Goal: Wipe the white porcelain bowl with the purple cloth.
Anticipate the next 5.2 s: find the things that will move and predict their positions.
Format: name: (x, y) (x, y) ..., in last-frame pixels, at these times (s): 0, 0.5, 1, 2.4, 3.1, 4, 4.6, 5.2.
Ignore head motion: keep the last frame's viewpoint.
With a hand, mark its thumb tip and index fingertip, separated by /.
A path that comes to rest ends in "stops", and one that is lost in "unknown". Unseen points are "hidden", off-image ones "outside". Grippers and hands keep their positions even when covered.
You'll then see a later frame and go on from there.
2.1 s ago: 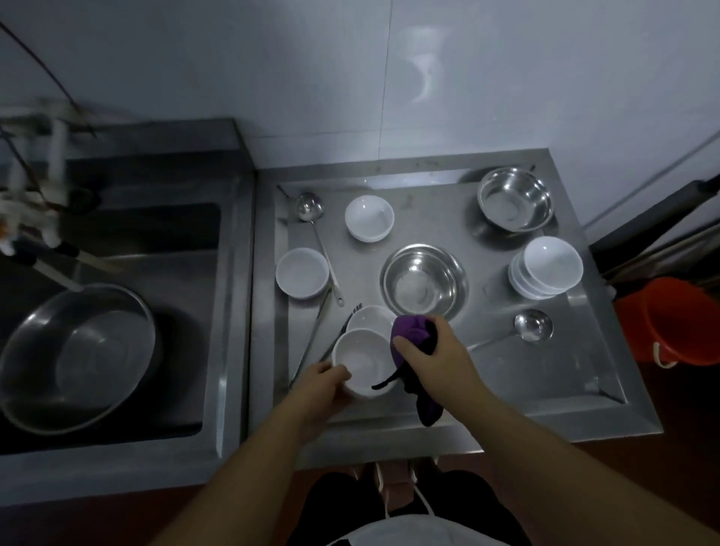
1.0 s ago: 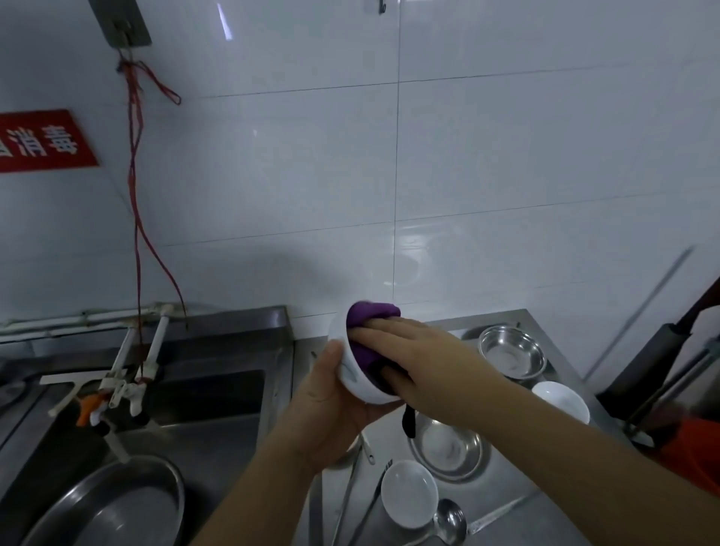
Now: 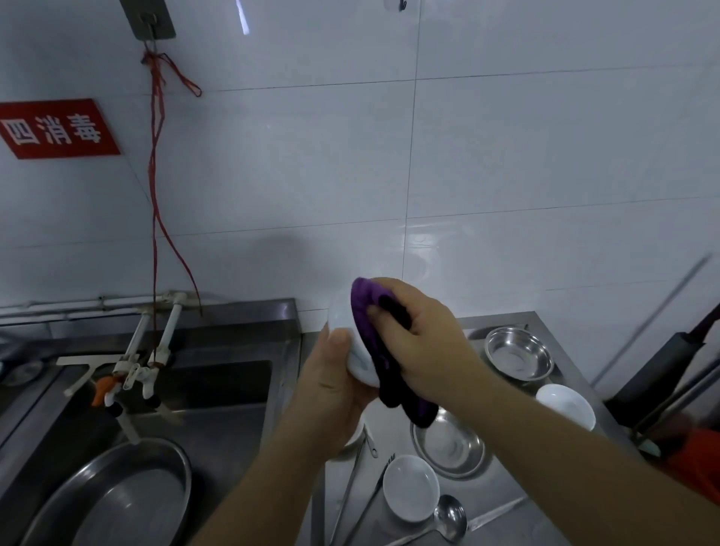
purple cloth with black trim: (380, 343) (432, 381) (435, 377) (390, 327) (429, 339) (425, 326) (428, 351) (459, 399)
white porcelain bowl: (354, 341) (369, 337) (380, 341) (379, 367) (393, 347) (388, 313) (384, 319) (416, 365)
left hand: (361, 322)/(381, 312) (376, 335)/(365, 306) (380, 327)/(370, 298) (379, 367)/(385, 350) (373, 330)/(385, 316) (396, 333)/(405, 315) (406, 355)/(396, 354) (370, 351)/(367, 340)
right hand: (375, 307)/(356, 294) (387, 331)/(376, 340) (404, 311)/(387, 326) (381, 295)/(368, 284) (411, 294)/(394, 307) (420, 314)/(409, 298) (394, 299)/(403, 303) (446, 356)/(447, 352)

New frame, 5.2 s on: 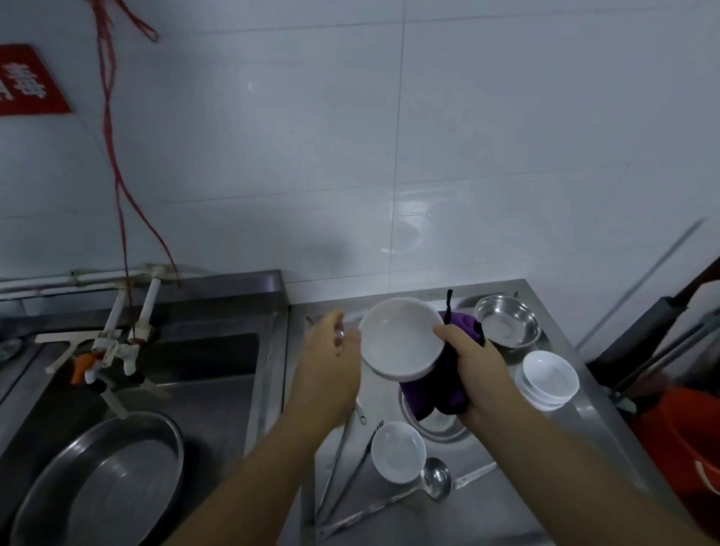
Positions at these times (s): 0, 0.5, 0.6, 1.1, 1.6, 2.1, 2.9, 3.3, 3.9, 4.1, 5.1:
purple cloth with black trim: (446, 371) (559, 441) (588, 451) (679, 483) (645, 474) (649, 469) (497, 451) (432, 457) (445, 457) (446, 445) (374, 354)
white porcelain bowl: (402, 338) (501, 417) (529, 430) (619, 482) (599, 486) (596, 485) (596, 485) (596, 485) (596, 485) (596, 485) hidden
white porcelain bowl: (398, 451) (398, 451) (398, 451) (398, 451) (398, 451) (398, 451) (398, 451) (398, 451) (393, 454) (392, 442) (358, 367)
left hand: (353, 326)/(351, 314) (471, 410)/(477, 402) (502, 422)/(502, 415) (597, 476)/(603, 468) (574, 489)/(581, 479) (575, 490)/(580, 482) (394, 488)/(392, 488) (379, 465)/(371, 474) (379, 465)/(378, 466) (375, 458)/(375, 457) (352, 348)/(387, 339)
right hand: (432, 329)/(434, 324) (535, 415)/(545, 402) (564, 430)/(577, 418) (661, 480)/(669, 463) (643, 490)/(638, 467) (643, 480)/(641, 456) (506, 471)/(497, 453) (432, 473)/(428, 455) (433, 464)/(441, 440) (431, 421)/(438, 413) (385, 383)/(343, 346)

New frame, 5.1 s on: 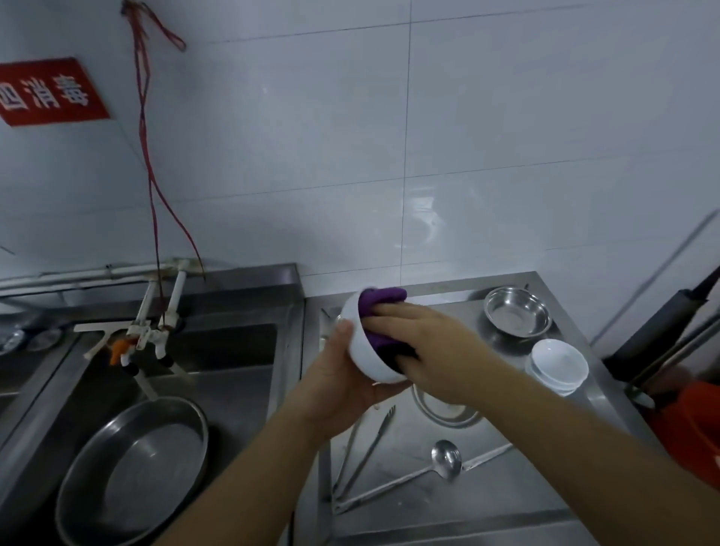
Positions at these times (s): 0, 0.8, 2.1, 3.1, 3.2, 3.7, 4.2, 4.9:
purple cloth with black trim: (384, 326) (401, 340) (447, 350) (462, 298) (442, 279) (439, 271) (451, 327) (456, 319)
white porcelain bowl: (369, 338) (357, 329) (398, 324) (394, 314) (402, 320) (416, 319) (424, 298) (426, 290)
left hand: (364, 316)/(396, 315) (366, 321)/(404, 323) (418, 356)/(392, 286) (386, 310)/(388, 302) (400, 315)/(401, 310) (405, 329)/(415, 315) (416, 322)/(420, 301) (433, 316)/(443, 284)
right hand: (394, 353)/(356, 319) (389, 302)/(387, 313) (413, 296)/(384, 305) (481, 257)/(474, 250) (443, 270)/(438, 239) (439, 248)/(429, 234) (437, 270)/(418, 284) (444, 273)/(434, 285)

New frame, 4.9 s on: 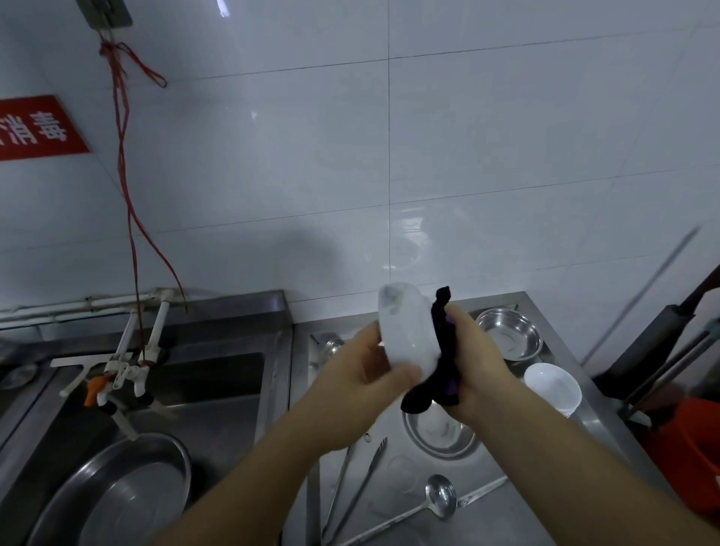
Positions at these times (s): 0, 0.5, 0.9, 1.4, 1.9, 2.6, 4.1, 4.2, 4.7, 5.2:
purple cloth with black trim: (441, 358) (425, 351) (406, 380) (406, 434) (516, 502) outside (647, 471) (644, 470) (670, 457) (592, 434)
white porcelain bowl: (407, 332) (395, 349) (360, 356) (360, 405) (456, 461) outside (615, 492) (614, 492) stops
left hand: (414, 361)/(424, 326) (408, 385)/(413, 384) (379, 401)/(376, 383) (312, 390)/(316, 372) (412, 441)/(420, 434) (663, 529)/(671, 528) (575, 493)/(581, 489) (573, 492)/(581, 486) (579, 480)/(569, 477) (535, 483)/(518, 480)
right hand: (427, 310)/(417, 323) (424, 315)/(411, 309) (367, 345)/(389, 339) (391, 392)/(392, 398) (498, 452)/(502, 455) outside (649, 488)/(641, 469) (645, 487)/(637, 468) (666, 468)/(661, 453) (598, 452)/(587, 433)

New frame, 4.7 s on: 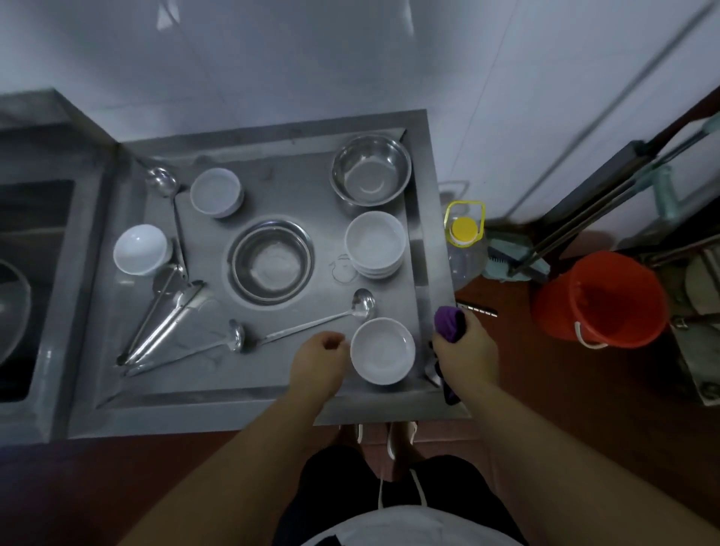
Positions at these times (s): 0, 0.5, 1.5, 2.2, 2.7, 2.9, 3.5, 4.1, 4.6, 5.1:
purple cloth with black trim: (448, 326) (341, 305) (152, 286) (155, 290) (59, 264) outside outside outside outside outside
white porcelain bowl: (142, 250) (142, 250) (142, 250) (133, 252) (80, 266) (43, 262) outside outside outside outside
left hand: (344, 340)/(343, 334) (258, 348)/(255, 341) (92, 288)/(96, 291) (118, 261)/(119, 270) (57, 279)/(69, 282) (13, 273)/(45, 272) outside outside outside outside
right hand: (436, 336)/(442, 321) (338, 324)/(337, 303) (146, 297)/(155, 281) (152, 304)/(150, 291) (43, 256)/(61, 244) outside outside outside outside outside

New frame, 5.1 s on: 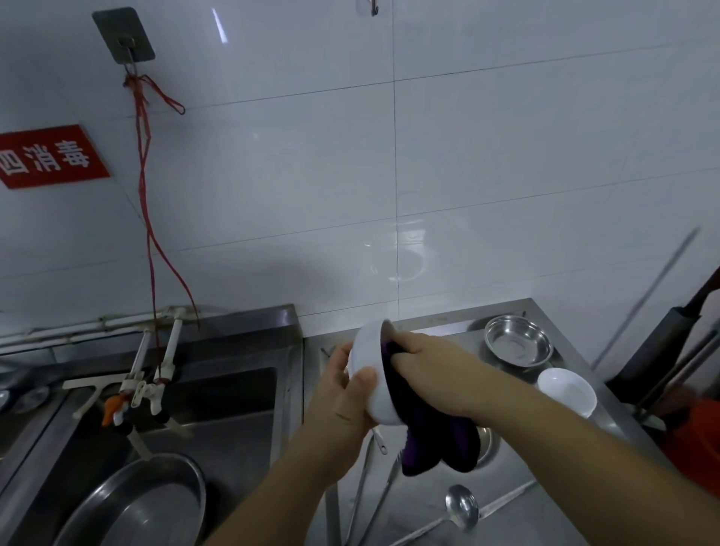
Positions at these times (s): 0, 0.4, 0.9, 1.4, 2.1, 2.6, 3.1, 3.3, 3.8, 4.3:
purple cloth with black trim: (430, 426) (423, 382) (447, 386) (443, 355) (415, 303) (431, 362) (435, 368) (442, 363) (441, 380) (466, 379)
white porcelain bowl: (375, 373) (373, 375) (398, 347) (372, 332) (392, 346) (401, 330) (416, 322) (406, 333) (418, 336) (425, 347)
left hand: (381, 364)/(381, 342) (392, 385)/(369, 340) (359, 362)/(393, 368) (344, 325)/(353, 312) (384, 355)/(392, 344) (392, 351)/(396, 326) (406, 367)/(417, 346) (407, 366)/(413, 330) (422, 368)/(429, 367) (445, 388)/(426, 404)
right hand: (393, 353)/(376, 359) (399, 326)/(372, 349) (426, 328)/(403, 324) (459, 305)/(439, 310) (409, 278)/(398, 280) (418, 302)/(398, 319) (417, 309)/(405, 324) (418, 310)/(415, 322) (442, 336)/(422, 336) (464, 321)/(448, 337)

